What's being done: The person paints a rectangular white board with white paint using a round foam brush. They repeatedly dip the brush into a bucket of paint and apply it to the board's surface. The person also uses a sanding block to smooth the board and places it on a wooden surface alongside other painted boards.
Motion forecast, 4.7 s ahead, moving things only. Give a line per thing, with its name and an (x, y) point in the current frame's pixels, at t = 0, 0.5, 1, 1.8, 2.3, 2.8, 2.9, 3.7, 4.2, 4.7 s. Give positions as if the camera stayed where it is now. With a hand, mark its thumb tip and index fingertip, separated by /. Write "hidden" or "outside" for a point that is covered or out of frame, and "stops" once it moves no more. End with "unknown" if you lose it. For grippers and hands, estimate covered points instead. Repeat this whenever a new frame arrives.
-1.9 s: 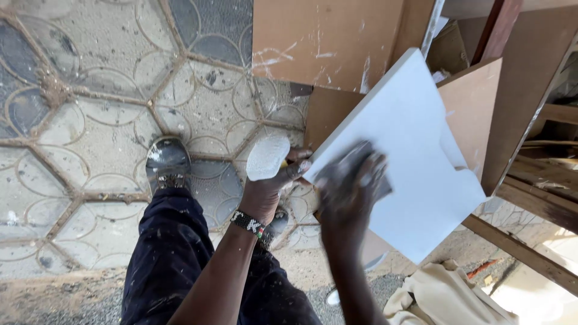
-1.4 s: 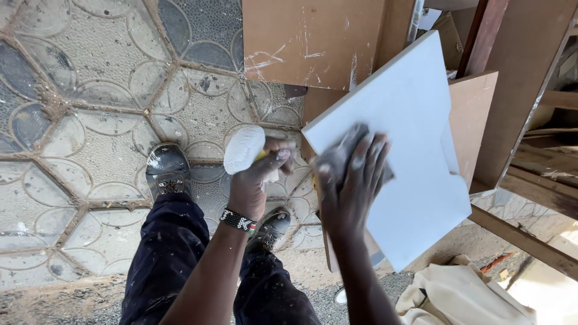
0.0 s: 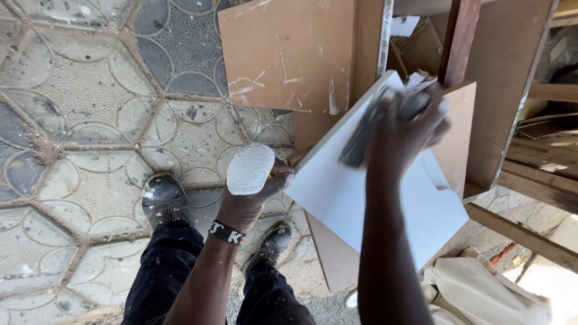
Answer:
white rectangular board: (375, 176) (378, 176) (356, 177) stops
round foam brush with yellow handle: (251, 169) (236, 165) (204, 171) (363, 231) (373, 313) (394, 281) (420, 292) (439, 265) (415, 293) (384, 274)
gray sanding block: (379, 122) (372, 180) (371, 222) (368, 210) (371, 281) (423, 222) stops
left hand: (288, 184)/(286, 178) (277, 170)/(272, 164) (250, 157)/(239, 159) (397, 247)/(381, 247) outside (395, 307)/(414, 299) (399, 306)/(405, 299) (426, 292)/(422, 289) (391, 309)/(387, 301) (350, 272)/(354, 266)
right hand: (386, 93)/(434, 85) (347, 176)/(370, 152) (359, 215)/(387, 203) (355, 223)/(387, 206) (387, 292)/(390, 284) (458, 298)/(446, 290) (462, 319)/(439, 303) (445, 276)/(436, 264) (419, 297)/(417, 291) (388, 284)/(385, 276)

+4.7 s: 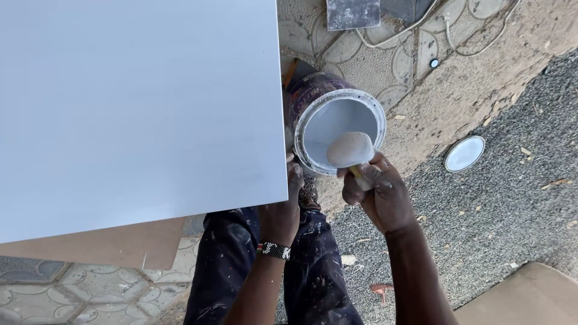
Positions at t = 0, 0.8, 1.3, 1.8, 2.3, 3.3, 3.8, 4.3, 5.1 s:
round foam brush with yellow handle: (350, 152) (355, 158) (355, 142) (331, 129) (335, 109) (336, 160) (325, 150) (348, 161) (340, 174)
left hand: (303, 178)/(303, 166) (304, 170)/(304, 160) (300, 171)/(298, 159) (305, 173)/(301, 164) (292, 184)/(304, 163) (270, 190)/(268, 170) (267, 189)/(263, 170) (268, 187)/(265, 169) (282, 180)/(283, 164)
right hand: (364, 165)/(354, 155) (368, 150)/(353, 144) (353, 152)/(353, 155) (329, 127)/(337, 118) (333, 114)/(339, 115) (337, 145)/(329, 143) (328, 145)/(323, 137) (353, 151)/(349, 155) (347, 157)/(343, 162)

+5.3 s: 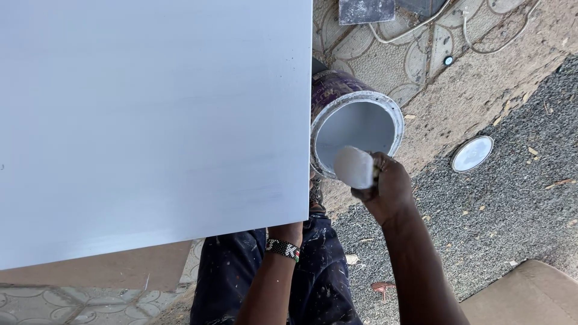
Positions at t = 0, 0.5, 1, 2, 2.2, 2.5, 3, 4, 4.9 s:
white rectangular board: (149, 117) (149, 117) (149, 117) (149, 117) outside (2, 143) outside (30, 177) (11, 182)
round foam brush with yellow handle: (354, 167) (336, 164) (368, 174) (325, 218) (310, 218) (326, 79) (306, 154) (335, 170) (355, 70)
left hand: (301, 185)/(304, 168) (295, 181)/(304, 165) (312, 190)/(318, 182) outside/(196, 66) outside/(142, 105) outside/(125, 86) outside/(113, 83) (180, 21)/(159, 30) outside/(149, 140)
right hand: (364, 158)/(367, 165) (346, 162)/(338, 158) (386, 160)/(370, 142) (338, 232)/(334, 208) (325, 229)/(320, 217) (339, 90)/(342, 80) (324, 167)/(327, 148) (355, 179)/(323, 160) (348, 98)/(355, 86)

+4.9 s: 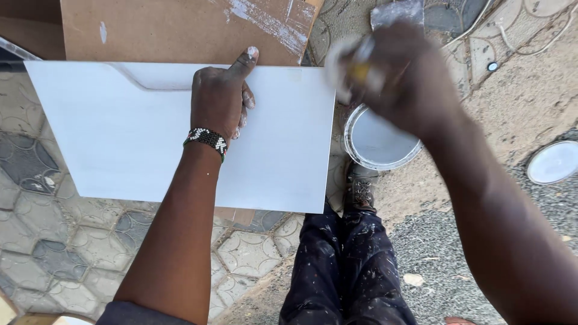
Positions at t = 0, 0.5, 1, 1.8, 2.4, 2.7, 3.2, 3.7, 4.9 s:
white rectangular board: (190, 135) (171, 138) (187, 132) (218, 130) (225, 127) (227, 126) (225, 129) (225, 128) (205, 140)
round foam brush with yellow handle: (345, 67) (327, 128) (351, 98) (345, 88) (340, 82) (334, 110) (313, 203) (327, 131) (328, 76)
left hand: (254, 47)/(247, 106) (253, 48)/(245, 106) (262, 50)/(247, 104) (258, 51)/(245, 100) (258, 56)/(245, 104) (257, 57)/(246, 104) (250, 66)/(244, 108) stops
right hand: (342, 82)/(347, 76) (320, 131)/(333, 134) (357, 112)/(371, 94) unknown

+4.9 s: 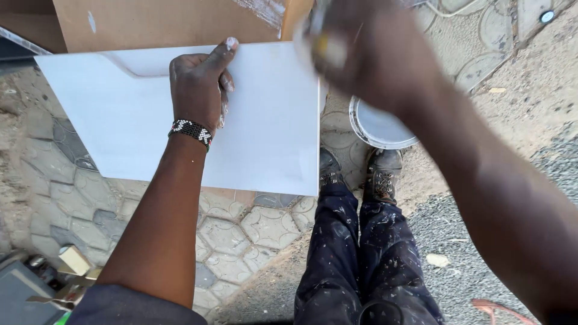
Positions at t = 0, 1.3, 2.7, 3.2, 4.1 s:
white rectangular board: (194, 122) (181, 118) (245, 74) (233, 89) (251, 81)
round foam brush with yellow handle: (312, 45) (278, 234) (335, 82) (377, 78) hidden
left hand: (233, 39)/(226, 90) (208, 88)/(159, 57) (171, 59)/(181, 78) (249, 51)/(243, 86) (274, 47)/(232, 84)
right hand: (306, 65)/(337, 80) (286, 213)/(273, 210) (343, 59)/(322, 29) (388, 82)/(397, 69) unknown

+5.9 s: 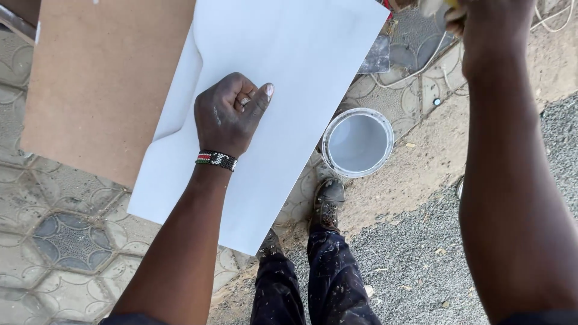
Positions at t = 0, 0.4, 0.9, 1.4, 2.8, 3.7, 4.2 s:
white rectangular board: (253, 113) (261, 125) (259, 140) (270, 118) (266, 109) (278, 116) (274, 123)
round foam brush with yellow handle: hidden (325, 147) (271, 239) (313, 162) (310, 243) (341, 190) (337, 165)
left hand: (269, 87)/(251, 104) (274, 81)/(253, 102) (277, 83)/(256, 103) (280, 86)/(260, 106) (193, 111)/(174, 116) (190, 107)/(203, 135) (193, 102)/(207, 136)

